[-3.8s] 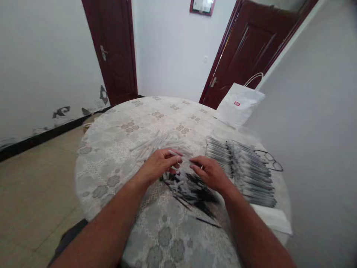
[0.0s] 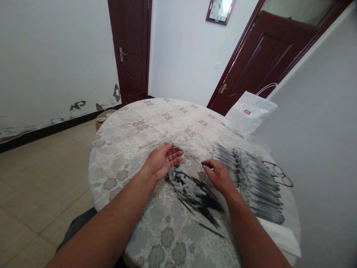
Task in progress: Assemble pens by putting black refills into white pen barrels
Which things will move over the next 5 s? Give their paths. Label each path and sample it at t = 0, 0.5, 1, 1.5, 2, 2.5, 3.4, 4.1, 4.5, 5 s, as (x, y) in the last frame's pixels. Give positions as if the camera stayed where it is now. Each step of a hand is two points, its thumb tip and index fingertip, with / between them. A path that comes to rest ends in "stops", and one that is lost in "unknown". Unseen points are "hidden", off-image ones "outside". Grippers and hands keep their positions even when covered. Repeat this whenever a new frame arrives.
white pen barrel: (175, 147) (165, 142) (162, 141) (163, 142) (168, 143) (182, 151) (186, 155) stops
black pen refill: (175, 147) (165, 142) (162, 141) (163, 142) (168, 143) hidden hidden hidden hidden hidden
small black pen tip: hidden hidden hidden hidden (191, 158) (197, 162) (197, 163) stops
left hand: (173, 144)/(174, 145) (169, 141)/(167, 143) (167, 140)/(165, 142) (167, 141)/(166, 142) (172, 143)/(170, 144) (184, 153)/(181, 151) (189, 156)/(185, 156) stops
right hand: (205, 166)/(202, 165) (191, 169)/(186, 167) (180, 166)/(178, 165) (181, 167)/(180, 166) (190, 162)/(192, 161) (198, 165)/(198, 162) (200, 163)/(195, 170) (199, 168)/(198, 166) stops

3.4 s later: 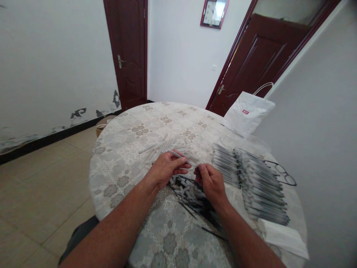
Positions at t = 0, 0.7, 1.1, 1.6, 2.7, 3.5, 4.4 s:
white pen barrel: (185, 158) (185, 160) (185, 161) (186, 160) (195, 159) (204, 157) (187, 160)
left hand: (189, 159)/(184, 159) (189, 161)/(185, 160) (189, 161)/(185, 160) (189, 161)/(186, 161) (197, 159)/(193, 159) (190, 169)/(191, 171) (173, 144)/(170, 143)
right hand: (200, 166)/(196, 173) (199, 171)/(199, 169) (200, 170)/(199, 169) (199, 170)/(198, 172) (203, 167)/(200, 163) (211, 164)/(208, 162) (197, 174)/(194, 169)

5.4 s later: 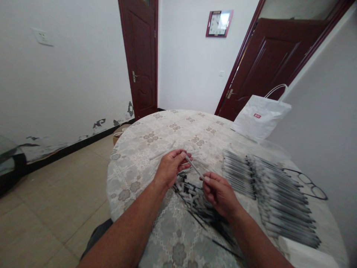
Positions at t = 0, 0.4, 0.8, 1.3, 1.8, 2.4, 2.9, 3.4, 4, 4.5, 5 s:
white pen barrel: (194, 167) (202, 174) (234, 169) (233, 173) hidden hidden hidden hidden hidden hidden hidden
white pen barrel: hidden hidden hidden hidden hidden (202, 171) (203, 172) (190, 172) (187, 163) (191, 182) (190, 187)
black pen refill: hidden hidden hidden hidden hidden hidden hidden (207, 182) (206, 175) (198, 183) (203, 179)
left hand: (186, 154)/(187, 153) (197, 167)/(197, 166) (189, 157)/(189, 159) (187, 156)/(187, 157) (187, 155)/(187, 157) (187, 156)/(187, 157) (200, 176)/(203, 171) (196, 168)/(194, 167) (190, 159)/(187, 160) (199, 173)/(200, 174) (200, 179)/(201, 180)
right hand: (203, 177)/(203, 180) (205, 179)/(203, 178) (237, 174)/(237, 175) (240, 174)/(239, 175) (216, 174)/(216, 173) (211, 179)/(209, 175) (210, 177)/(208, 177) (209, 184)/(208, 183) (214, 182)/(212, 182) (202, 182)/(200, 183) (214, 173)/(212, 174)

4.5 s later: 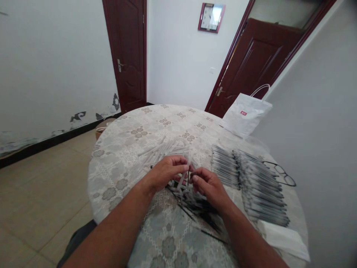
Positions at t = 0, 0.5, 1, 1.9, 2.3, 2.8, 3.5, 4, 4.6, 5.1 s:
white pen barrel: (182, 178) (181, 183) (173, 152) (172, 152) (172, 151) (178, 157) (164, 149) (167, 149) (177, 156) (180, 156)
black pen refill: (189, 178) (194, 174) (197, 163) (199, 160) (186, 158) (180, 159) (164, 149) (167, 149) hidden hidden
left hand: (190, 169)/(191, 169) (191, 175)/(192, 175) (172, 149)/(169, 151) (172, 149)/(168, 151) (177, 151)/(173, 152) (178, 153)/(177, 155) (167, 146)/(166, 148) (168, 147)/(167, 149) (180, 153)/(177, 154) (183, 156)/(180, 156)
right hand: (193, 177)/(191, 178) (205, 168)/(202, 169) (213, 164)/(211, 161) (216, 163)/(213, 160) (205, 173)/(203, 168) (192, 169)/(194, 170) (179, 173)/(179, 174) (180, 172)/(178, 169) (194, 169)/(195, 166) (193, 170)/(193, 168)

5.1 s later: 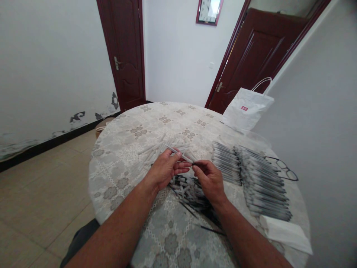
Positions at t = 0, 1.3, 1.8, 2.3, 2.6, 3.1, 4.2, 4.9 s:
white pen barrel: (180, 154) (183, 158) (185, 159) (184, 158) (184, 158) (186, 159) (191, 157) (182, 160)
left hand: (183, 154)/(180, 154) (187, 158)/(184, 158) (188, 158)/(184, 158) (188, 159)/(185, 159) (189, 159)/(184, 159) (190, 160)/(187, 161) (171, 148)/(170, 147) (172, 146)/(170, 146)
right hand: (194, 167)/(194, 165) (199, 166)/(197, 177) (201, 167)/(198, 178) (201, 167)/(197, 172) (200, 167)/(198, 176) (197, 168)/(195, 169) (202, 169)/(198, 166) (193, 175)/(189, 168)

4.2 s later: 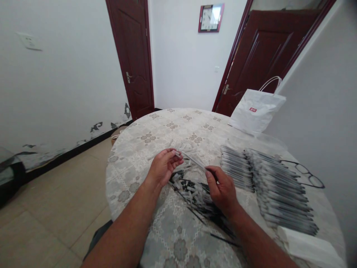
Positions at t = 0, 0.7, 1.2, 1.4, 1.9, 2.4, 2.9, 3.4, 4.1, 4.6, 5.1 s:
white pen barrel: (196, 162) (189, 165) (189, 165) (188, 166) (187, 167) (209, 165) (231, 170) (231, 171) hidden hidden hidden
white pen barrel: hidden hidden hidden hidden hidden hidden hidden hidden hidden (211, 171) (203, 176)
left hand: (177, 153)/(176, 152) (178, 151)/(177, 151) (179, 152)/(178, 151) (180, 153)/(180, 151) (180, 153)/(180, 151) (184, 157)/(184, 155) (182, 155)/(181, 154) (182, 155)/(181, 154) (177, 154)/(177, 152) (183, 157)/(183, 156) (200, 182)/(205, 177)
right hand: (208, 174)/(204, 170) (200, 179)/(196, 173) (200, 173)/(198, 177) (198, 174)/(197, 177) (196, 178)/(194, 180) (217, 170)/(216, 170) (236, 172)/(236, 172) (236, 170)/(235, 171) (215, 180)/(216, 179) (214, 175)/(217, 175) (211, 175)/(211, 170)

